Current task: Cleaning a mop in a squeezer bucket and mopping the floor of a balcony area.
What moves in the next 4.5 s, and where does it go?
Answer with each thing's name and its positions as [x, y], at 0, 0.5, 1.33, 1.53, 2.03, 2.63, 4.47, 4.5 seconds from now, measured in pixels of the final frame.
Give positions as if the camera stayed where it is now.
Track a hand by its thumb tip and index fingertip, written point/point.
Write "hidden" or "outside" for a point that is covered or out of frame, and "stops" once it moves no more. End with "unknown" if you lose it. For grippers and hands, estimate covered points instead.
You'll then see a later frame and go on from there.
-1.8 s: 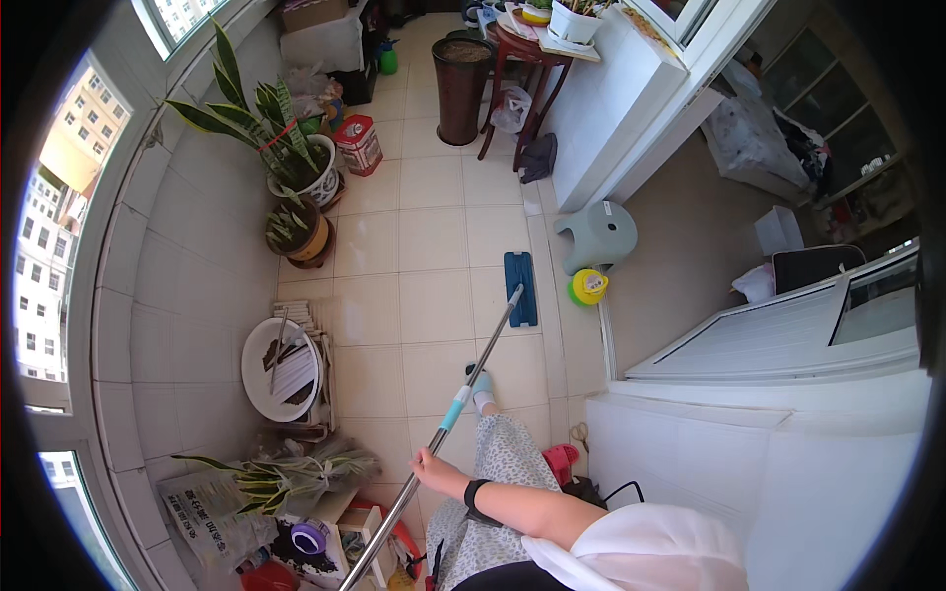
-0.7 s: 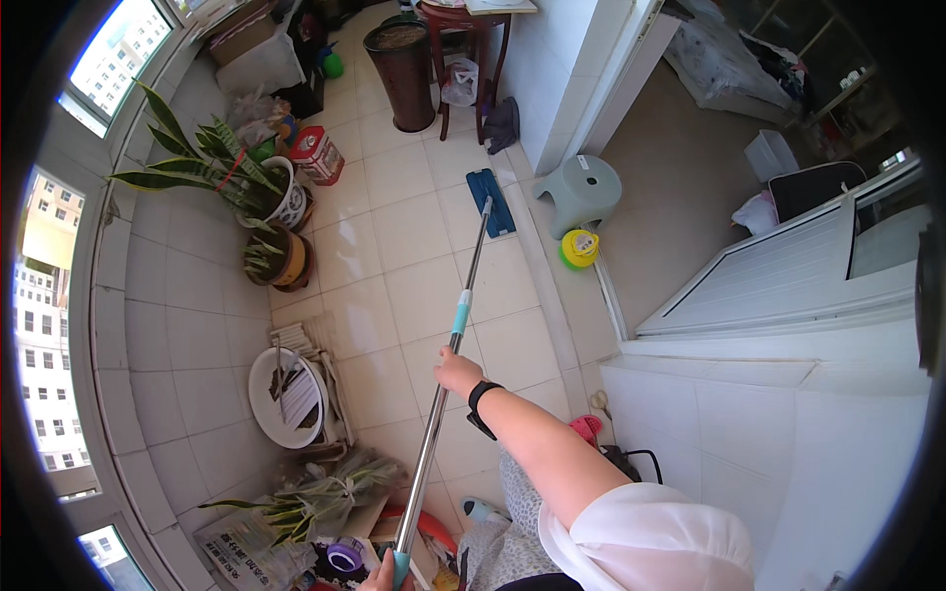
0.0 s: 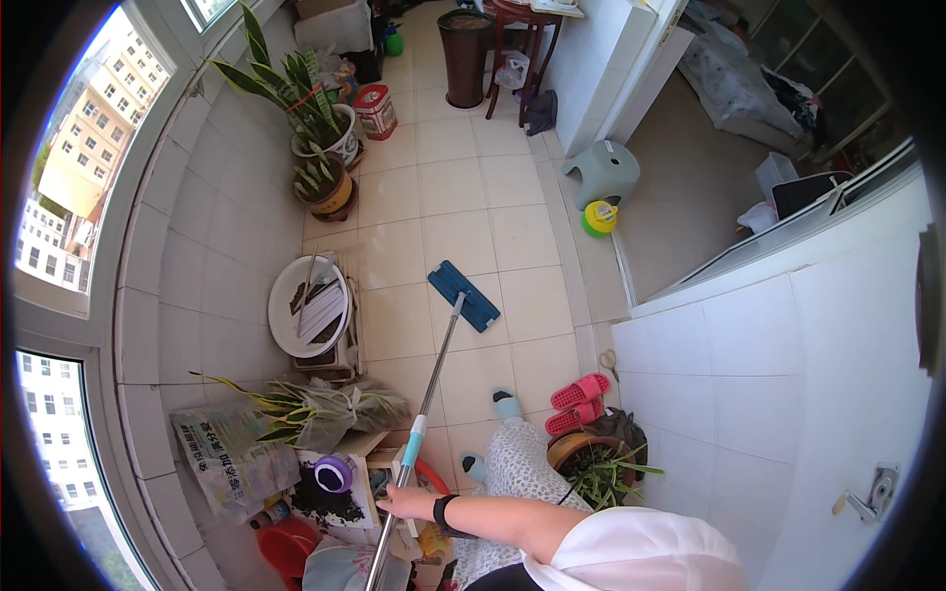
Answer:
flat mop with blue head and metal handle: [418, 428] [477, 329] [452, 433] [496, 411] [529, 362] [472, 340] [492, 532] [493, 535]
left hand: outside [397, 545]/[386, 525] unknown
right hand: [380, 502]/[393, 496] [456, 351]/[460, 354] [386, 484]/[393, 488] [431, 439]/[434, 441] [480, 376]/[484, 373] [439, 381]/[445, 376] outside outside

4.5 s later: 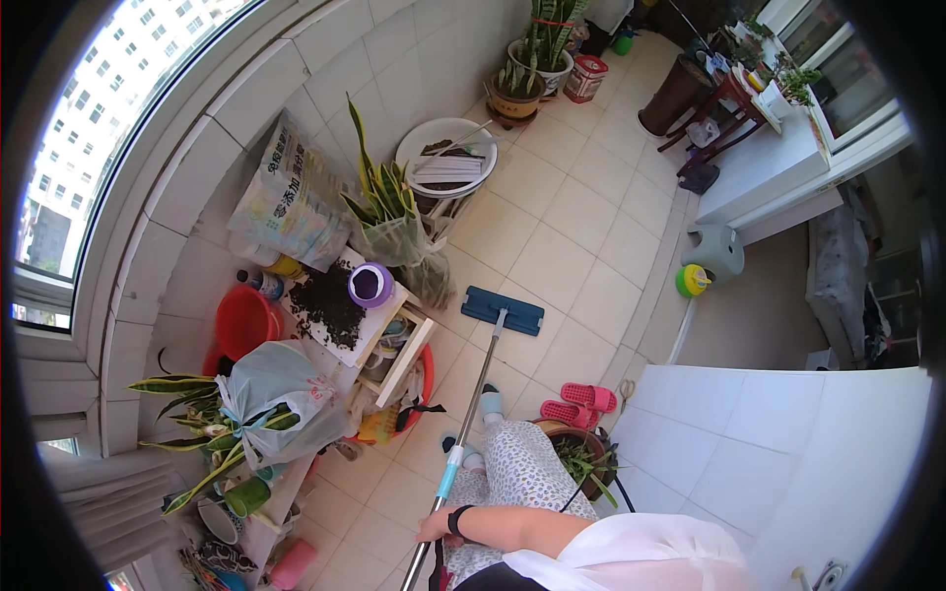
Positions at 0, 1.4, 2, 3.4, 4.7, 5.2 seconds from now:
flat mop with blue head and metal handle: [460, 449] [425, 446] [517, 358] [431, 478] [386, 506] [359, 559]
left hand: outside outside [383, 518]/[385, 523] outside/[282, 579] outside outside
right hand: [419, 538]/[433, 530] [353, 521]/[373, 497] [464, 391]/[467, 386] [367, 499]/[380, 491] [357, 527]/[365, 523] outside

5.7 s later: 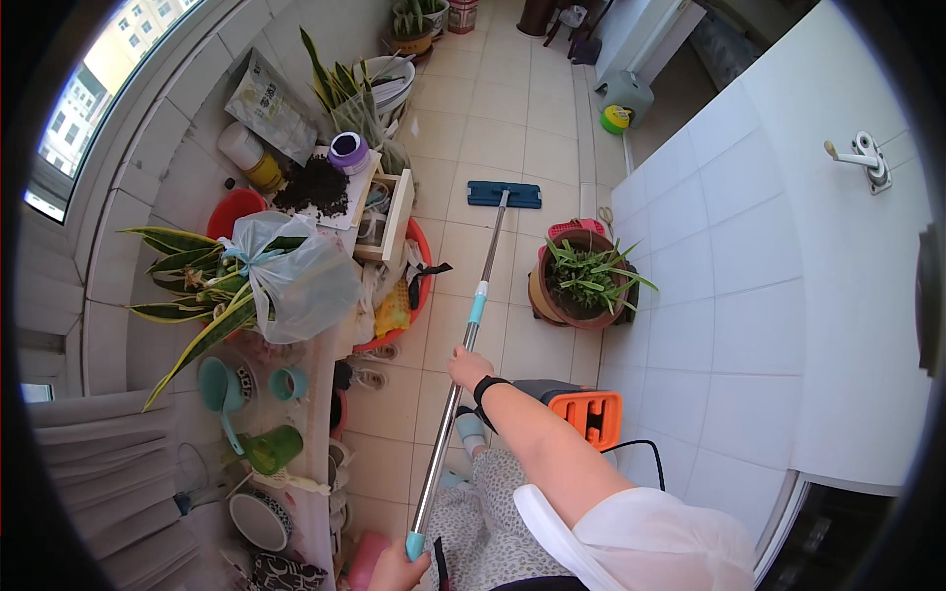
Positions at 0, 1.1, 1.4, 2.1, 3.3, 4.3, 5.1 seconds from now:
flat mop with blue head and metal handle: [473, 325] [402, 512] [441, 504] [379, 509] outside outside outside
left hand: [426, 554]/[414, 540] outside outside outside unknown
right hand: [452, 367]/[457, 363] [361, 567]/[373, 565] [398, 532]/[405, 528] [344, 539]/[360, 535] outside outside outside

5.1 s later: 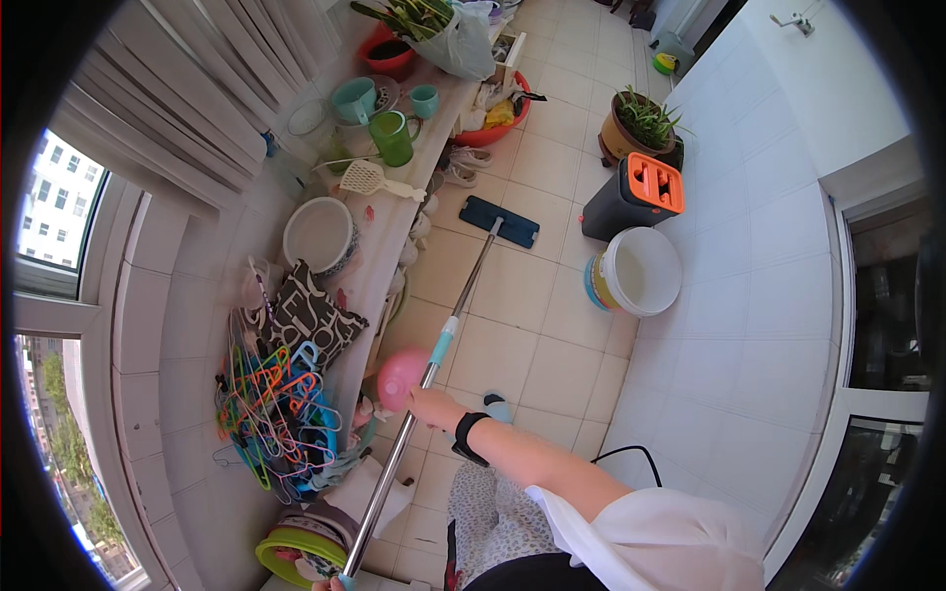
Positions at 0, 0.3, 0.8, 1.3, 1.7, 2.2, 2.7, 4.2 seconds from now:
flat mop with blue head and metal handle: [436, 359] [425, 369] [445, 415] [503, 328] [419, 451] [417, 518] [467, 406] [382, 498]
left hand: [336, 582]/[330, 584] outside outside [430, 539]/[414, 520] outside outside [351, 590]/[346, 583] outside
right hand: [403, 396]/[411, 397] [400, 418]/[409, 421] [401, 471]/[416, 467] [477, 354]/[481, 355] [393, 497]/[405, 494] [379, 567]/[390, 566] [438, 417]/[448, 398] [373, 474]/[376, 473]

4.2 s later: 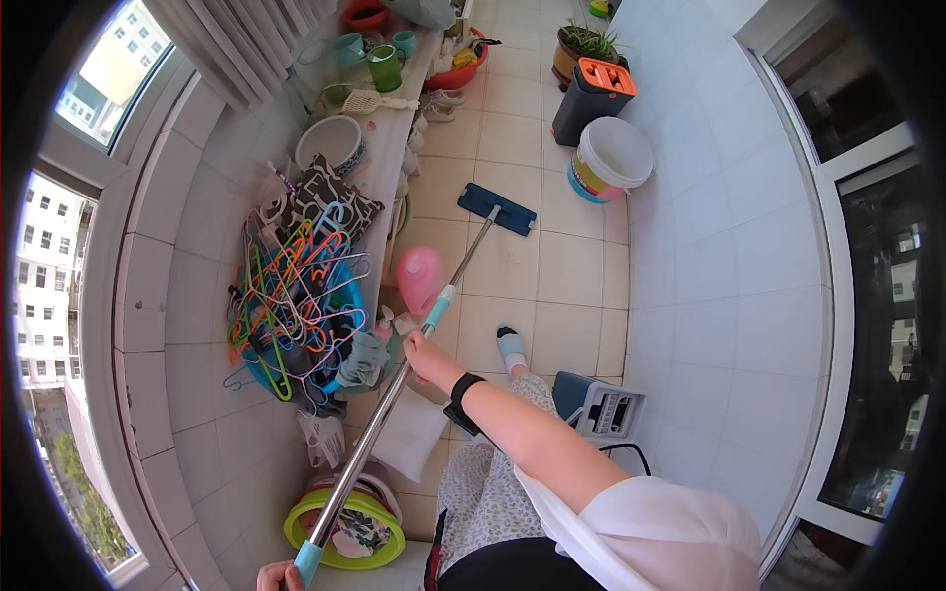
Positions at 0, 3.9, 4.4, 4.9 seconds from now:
flat mop with blue head and metal handle: [424, 334] [621, 274] [594, 268] [606, 400]
right hand: [407, 342]/[409, 346] [623, 253]/[620, 247] [611, 240]/[608, 231] [588, 343]/[581, 335]

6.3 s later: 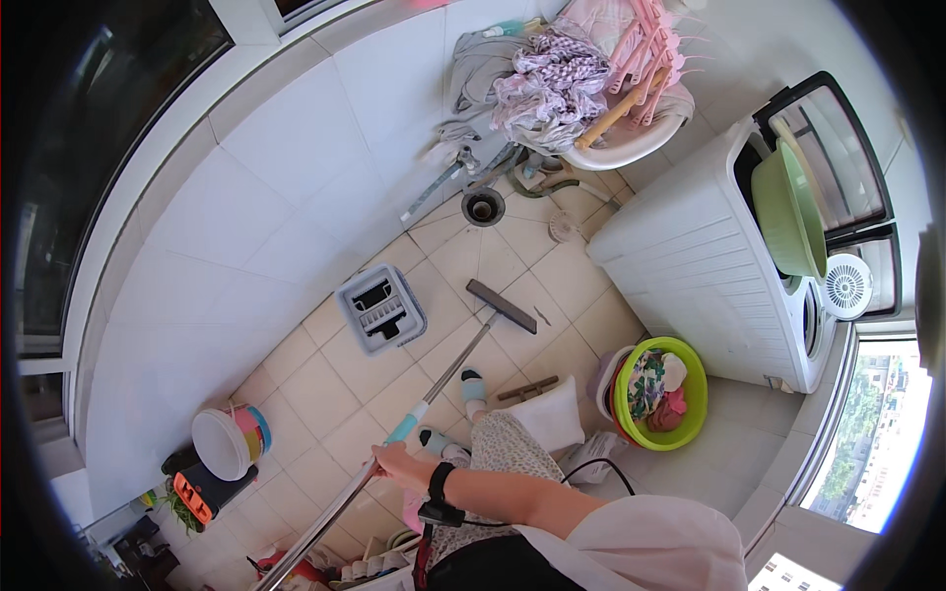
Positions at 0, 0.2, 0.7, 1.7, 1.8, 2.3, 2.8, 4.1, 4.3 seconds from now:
flat mop with blue head and metal handle: [402, 431] [432, 358] [406, 403] [443, 353] [450, 355] [422, 341] [444, 258] [427, 362] [440, 316]
left hand: outside [300, 581]/[298, 583] outside outside outside outside [230, 542]/[219, 512] outside outside/[332, 580]
right hand: [373, 441]/[386, 443] [418, 362]/[430, 362] [389, 409]/[407, 405] [433, 367]/[436, 377] [437, 378]/[440, 388] [403, 364]/[406, 372] [420, 273]/[420, 281] [407, 374]/[412, 386] [423, 323]/[424, 331]

